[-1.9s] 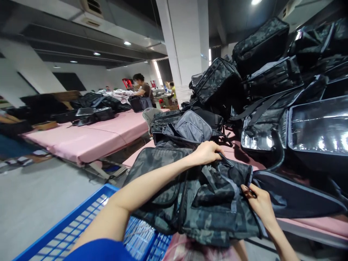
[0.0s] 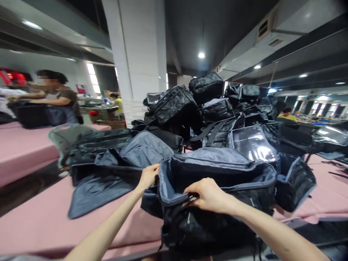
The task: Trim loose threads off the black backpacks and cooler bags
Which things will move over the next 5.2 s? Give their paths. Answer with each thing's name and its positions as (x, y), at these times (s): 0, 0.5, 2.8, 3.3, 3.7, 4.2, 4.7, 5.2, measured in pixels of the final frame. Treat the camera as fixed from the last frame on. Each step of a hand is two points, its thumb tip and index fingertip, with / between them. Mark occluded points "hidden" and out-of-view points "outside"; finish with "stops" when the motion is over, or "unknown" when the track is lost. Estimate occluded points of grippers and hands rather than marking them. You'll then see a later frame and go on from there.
black camouflage backpack: (215, 203) (211, 195) (216, 218) (189, 209) (187, 217) (197, 212) (195, 203) (192, 203)
small black thread snips: (192, 197) (191, 220) hidden (254, 174) (241, 165) (211, 161) (211, 158) (198, 159)
left hand: (161, 169)/(163, 172) (174, 186)/(159, 217) (206, 187)/(205, 190) (177, 158)/(176, 158) (176, 156)/(174, 158) (181, 158)/(180, 159) (185, 158)/(182, 161) (186, 159)/(182, 162)
right hand: (187, 204)/(185, 202) (194, 203)/(182, 200) (286, 214)/(293, 221) (248, 177)/(244, 167) (233, 173)/(235, 175) (209, 164)/(209, 165) (203, 164)/(207, 163) (204, 158)/(204, 158)

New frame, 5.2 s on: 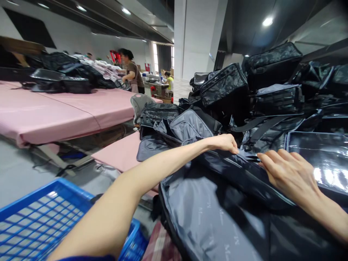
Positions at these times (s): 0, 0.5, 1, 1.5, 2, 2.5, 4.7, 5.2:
black camouflage backpack: (239, 207) (238, 208) (238, 206) (238, 206) (238, 206) (239, 207) (244, 221) (237, 201)
small black thread snips: (253, 159) (254, 158) (252, 157) (256, 163) (260, 169) (264, 173) (272, 174) (271, 185)
left hand: (238, 154)/(232, 155) (238, 154)/(233, 156) (237, 154)/(233, 157) (237, 154)/(234, 157) (237, 154)/(235, 156) (237, 154)/(234, 157) (253, 159)/(247, 164) (203, 158)/(195, 154)
right hand: (264, 161)/(263, 161) (262, 160)/(261, 158) (257, 157)/(255, 155) (264, 165)/(263, 159) (271, 173)/(267, 166) (271, 174)/(268, 169) (277, 177)/(276, 171) unknown

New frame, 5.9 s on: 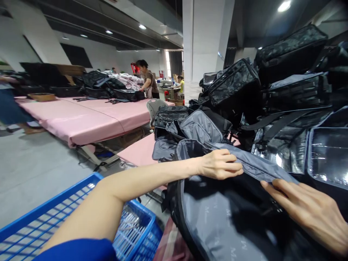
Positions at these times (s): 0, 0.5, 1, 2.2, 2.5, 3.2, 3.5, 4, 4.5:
black camouflage backpack: (245, 207) (246, 210) (251, 212) (247, 209) (246, 208) (247, 210) (248, 209) (218, 198) (272, 218)
small black thread snips: (280, 199) (275, 204) (284, 179) (273, 176) (255, 169) (264, 166) (261, 166) (319, 160) hidden
left hand: (237, 173)/(241, 172) (252, 169)/(245, 171) (251, 174)/(247, 175) (242, 165)/(243, 169) (242, 165)/(244, 168) (234, 155)/(231, 158) (234, 153)/(231, 156) (262, 185)/(257, 179) (245, 142)/(228, 148)
right hand: (287, 194)/(265, 184) (285, 191)/(269, 188) (279, 181)/(280, 175) (272, 176)/(271, 175) (261, 169)/(260, 169) (275, 169)/(273, 165) (272, 168)/(268, 165) (333, 167)/(325, 161) outside

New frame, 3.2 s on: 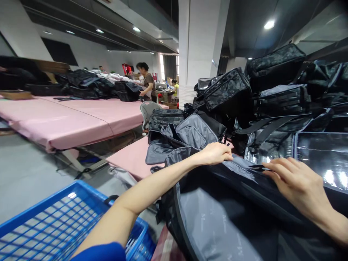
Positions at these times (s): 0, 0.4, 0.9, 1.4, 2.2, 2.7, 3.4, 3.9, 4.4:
black camouflage backpack: (245, 210) (245, 209) (217, 200) (268, 215) (262, 199) (265, 191) (259, 196) stops
small black thread snips: (259, 168) (257, 168) (305, 161) outside outside (292, 174) (257, 169) (253, 167) (253, 167)
left hand: (231, 158)/(229, 161) (231, 156)/(228, 159) (257, 186)/(252, 180) (241, 145)/(225, 151) (235, 160)/(229, 156) (241, 158)/(239, 156) (238, 158)/(236, 162) stops
right hand: (269, 170)/(266, 166) (266, 169)/(263, 167) (315, 167)/(309, 162) outside outside/(340, 197) (282, 175)/(285, 162) (259, 170)/(258, 165) (254, 168)/(255, 166) (251, 167)/(251, 165)

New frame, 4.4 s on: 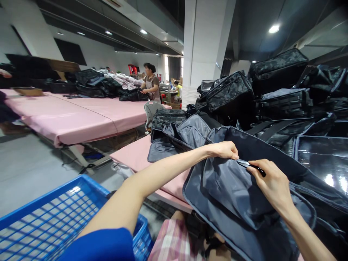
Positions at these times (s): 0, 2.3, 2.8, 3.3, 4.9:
black camouflage backpack: (256, 196) (252, 180) (248, 176) (252, 185) (261, 189)
small black thread snips: (250, 166) hidden (279, 226) outside (313, 186)
left hand: (236, 159)/(235, 163) (217, 121)/(219, 127) (217, 123)/(219, 126) (223, 138)/(226, 133) (278, 174)/(274, 175)
right hand: (249, 166)/(249, 165) (309, 145)/(304, 154) (268, 217)/(260, 218) (322, 226)/(316, 226) (302, 185)/(305, 171)

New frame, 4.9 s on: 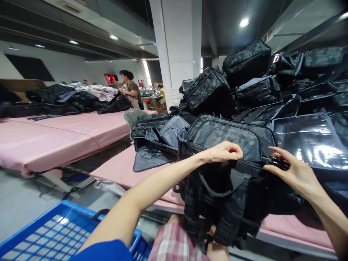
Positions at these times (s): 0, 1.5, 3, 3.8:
small black thread snips: (275, 162) (267, 155) (273, 159) (274, 160)
left hand: (241, 157)/(239, 159) (246, 172)/(242, 175) (251, 164)/(245, 168) (245, 161)/(238, 163)
right hand: (265, 163)/(269, 150) (269, 158)/(269, 154) (273, 160)/(273, 158) (274, 161)/(273, 158)

